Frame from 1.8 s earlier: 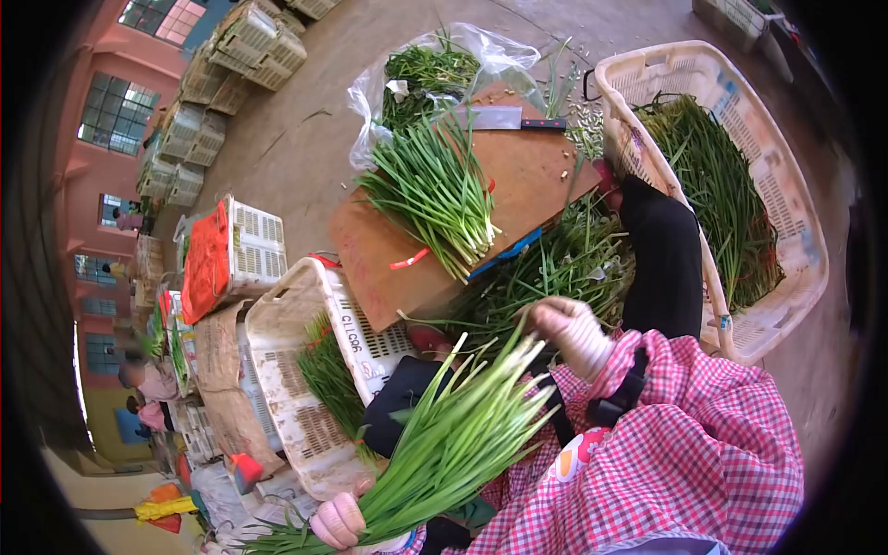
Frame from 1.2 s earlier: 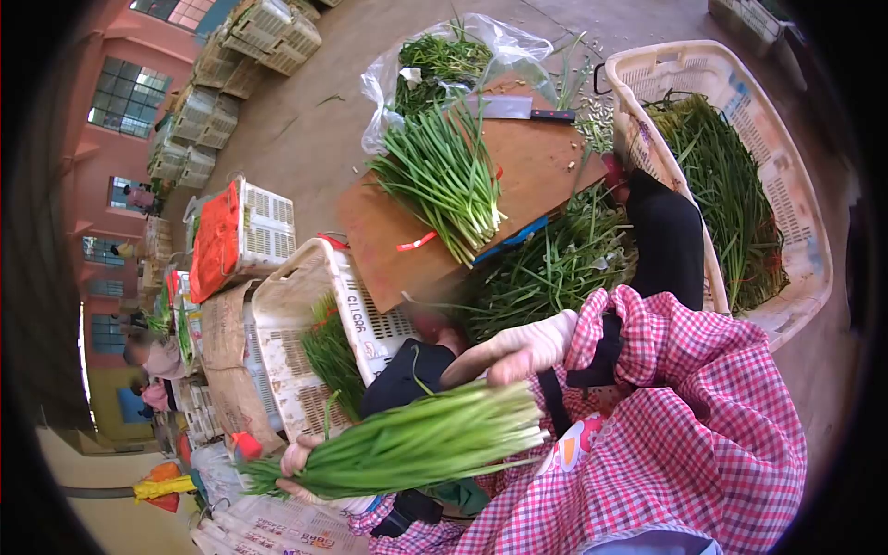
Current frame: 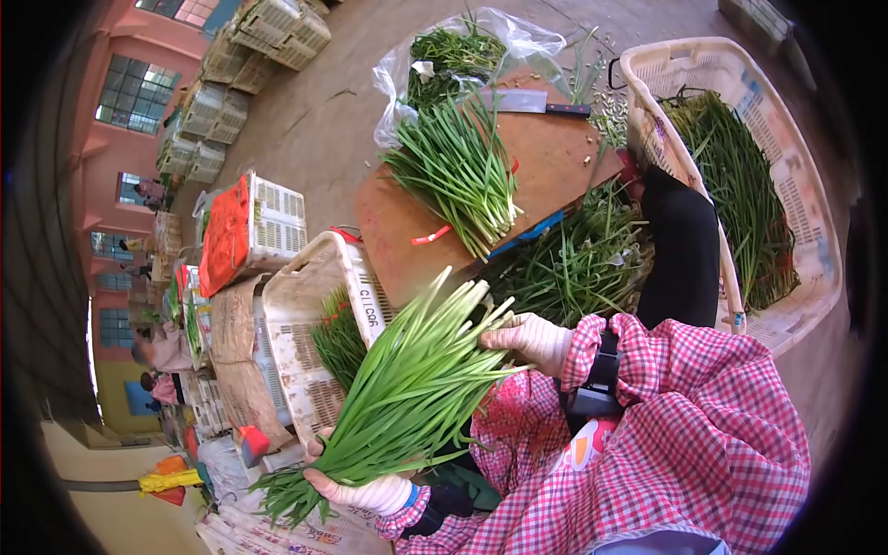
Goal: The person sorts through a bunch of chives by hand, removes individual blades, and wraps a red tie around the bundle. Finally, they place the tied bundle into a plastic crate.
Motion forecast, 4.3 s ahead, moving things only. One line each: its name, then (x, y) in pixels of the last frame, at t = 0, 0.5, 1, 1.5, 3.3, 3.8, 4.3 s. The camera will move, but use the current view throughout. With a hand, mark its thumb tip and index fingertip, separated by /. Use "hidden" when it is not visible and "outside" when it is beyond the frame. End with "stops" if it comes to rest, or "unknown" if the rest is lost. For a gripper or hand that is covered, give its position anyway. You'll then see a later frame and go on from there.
bunch of green chives: (400, 395) (399, 402) (396, 397) (416, 403) hidden hidden (420, 389)
right hand: (480, 341)/(472, 341) (588, 385)/(579, 391) (520, 323)/(500, 292) (545, 312)/(541, 303) unknown

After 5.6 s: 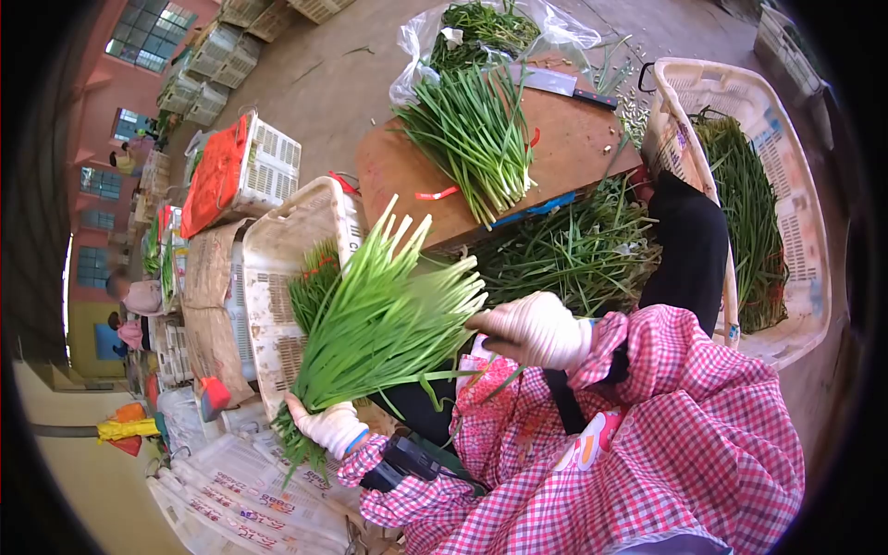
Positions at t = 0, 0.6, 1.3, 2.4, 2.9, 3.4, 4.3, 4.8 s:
bunch of green chives: (372, 322) (379, 344) (371, 322) (347, 314) (339, 330) (353, 322) (354, 308) (368, 312)
left hand: (283, 391)/(292, 376) (290, 400)/(304, 383) (288, 391)/(292, 380) (260, 387)/(264, 375) (239, 399)/(250, 383) (254, 397)/(265, 379) (269, 373)/(282, 359) (272, 377)/(282, 359)
right hand: (493, 347)/(475, 324) (528, 394)/(517, 383) (416, 394)/(419, 398) (564, 373)/(542, 329) (570, 366)/(577, 353) (457, 366)/(450, 329) (601, 343)/(587, 314) (481, 310)/(471, 331)

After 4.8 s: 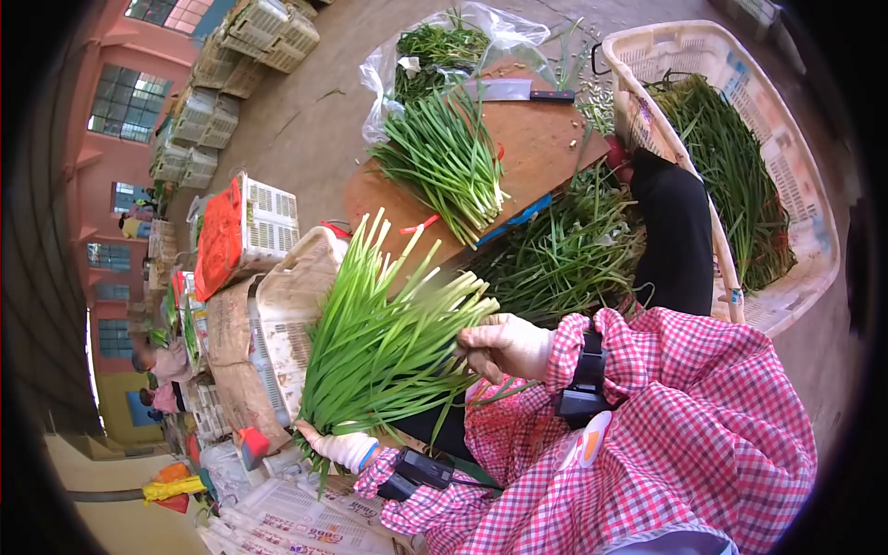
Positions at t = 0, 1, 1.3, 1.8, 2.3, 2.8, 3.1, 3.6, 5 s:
bunch of green chives: (375, 347) (364, 346) (367, 352) (365, 356) (345, 369) (356, 383) (358, 380) (350, 381) (356, 371)
left hand: (296, 417)/(304, 400) (284, 417)/(294, 398) (284, 425)/(296, 401) (270, 430)/(280, 404) (262, 437)/(269, 416) (252, 458)/(257, 427) (251, 458)/(249, 429) (262, 469)/(258, 431) (257, 447)/(263, 416)
right hand: (462, 332)/(459, 352) (548, 379)/(531, 366) (483, 334)/(485, 319) (456, 332)/(446, 326) (575, 322)/(557, 305) (486, 376)/(475, 366) (599, 309)/(595, 299) (467, 337)/(455, 347) (558, 314)/(538, 301)

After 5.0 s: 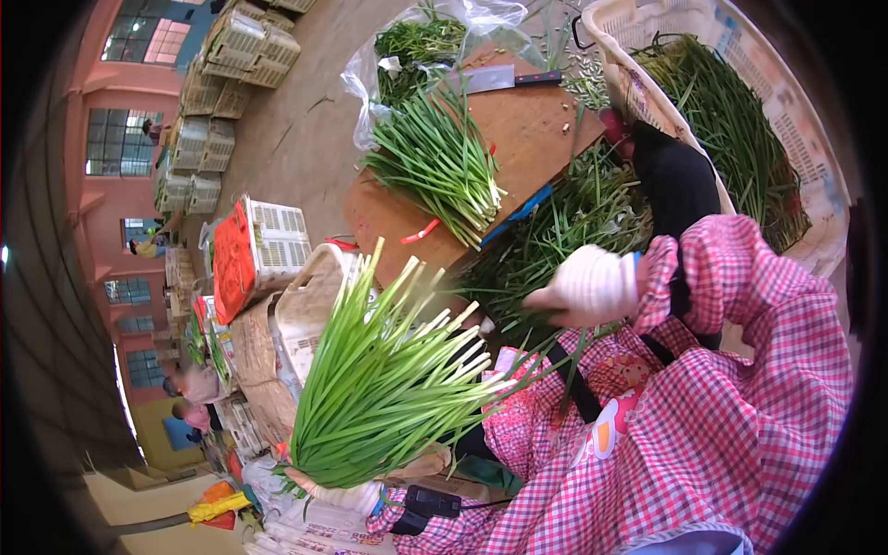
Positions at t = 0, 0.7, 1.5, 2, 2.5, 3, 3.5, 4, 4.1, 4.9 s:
bunch of green chives: (372, 388) (389, 382) (369, 368) (388, 376) (380, 377) (380, 378) (372, 382) (357, 372) (342, 374) (338, 359)
left hand: (287, 469)/(290, 441) (289, 460)/(294, 442) (277, 416)/(286, 401) (290, 416)/(312, 397) (284, 436)/(298, 418) (282, 435)/(294, 419) (274, 448)/(282, 430) (281, 441)/(265, 435) (285, 448)/(252, 448) (271, 454)/(280, 439)
right hand: (562, 319)/(541, 306) (479, 354)/(469, 351) (498, 392)/(445, 346) (473, 245)/(468, 242) (517, 340)/(497, 326) (495, 355)/(494, 353) (492, 340)/(481, 322) (498, 327)/(501, 321) (531, 280)/(534, 270) (410, 369)/(408, 373)

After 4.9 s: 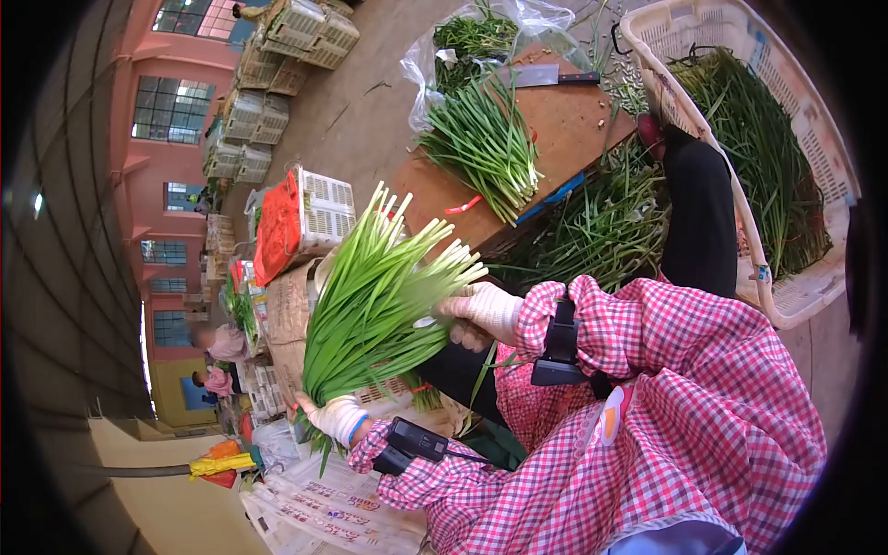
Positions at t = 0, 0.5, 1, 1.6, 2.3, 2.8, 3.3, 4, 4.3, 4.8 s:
bunch of green chives: (372, 308) (372, 326) (378, 317) (394, 307) (400, 282) (402, 288) (400, 294) (382, 279) (378, 206) (495, 168)
left hand: (291, 388)/(302, 377) (301, 398)/(301, 393) (308, 398)/(305, 389) (291, 387)/(304, 362) (290, 336)/(300, 315) (297, 337)/(311, 330) (300, 330)/(313, 334) (279, 265)/(299, 257) (363, 158)/(381, 150) (479, 127)/(484, 118)
right hand: (438, 309)/(435, 315) (619, 270)/(618, 256) (473, 303)/(468, 304) (489, 264)/(472, 253) (508, 263)/(495, 245) (524, 292)/(517, 293) (609, 289)/(602, 288) (479, 285)/(406, 196) (454, 277)/(410, 203) (512, 228)/(489, 220)

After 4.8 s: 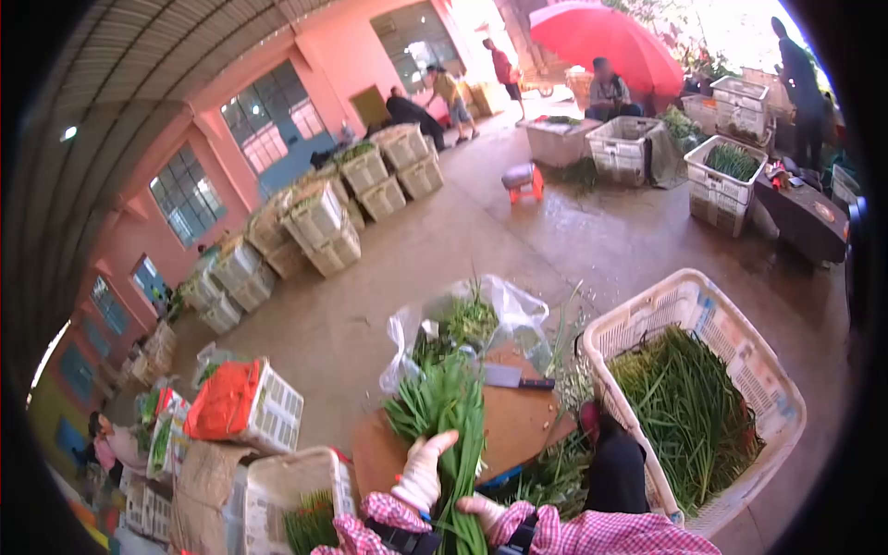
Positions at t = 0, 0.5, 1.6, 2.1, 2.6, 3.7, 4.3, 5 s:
bunch of green chives: (455, 458) (506, 455) (430, 409) (432, 404) (437, 407) (439, 397) (436, 386) (436, 396)
left hand: (453, 433)/(457, 420) (364, 465)/(371, 453) (441, 442)/(434, 433) (436, 437)/(431, 431) (431, 443)/(417, 441) (444, 440)/(421, 429) (453, 441)/(431, 427) (409, 462)/(405, 461)
right hand: (458, 501)/(439, 488) (518, 434)/(491, 428) (430, 395)/(445, 379) (451, 412)/(459, 395) (482, 497)/(474, 491) (449, 485)/(449, 483) (468, 455)/(474, 433) (485, 414)/(486, 404)

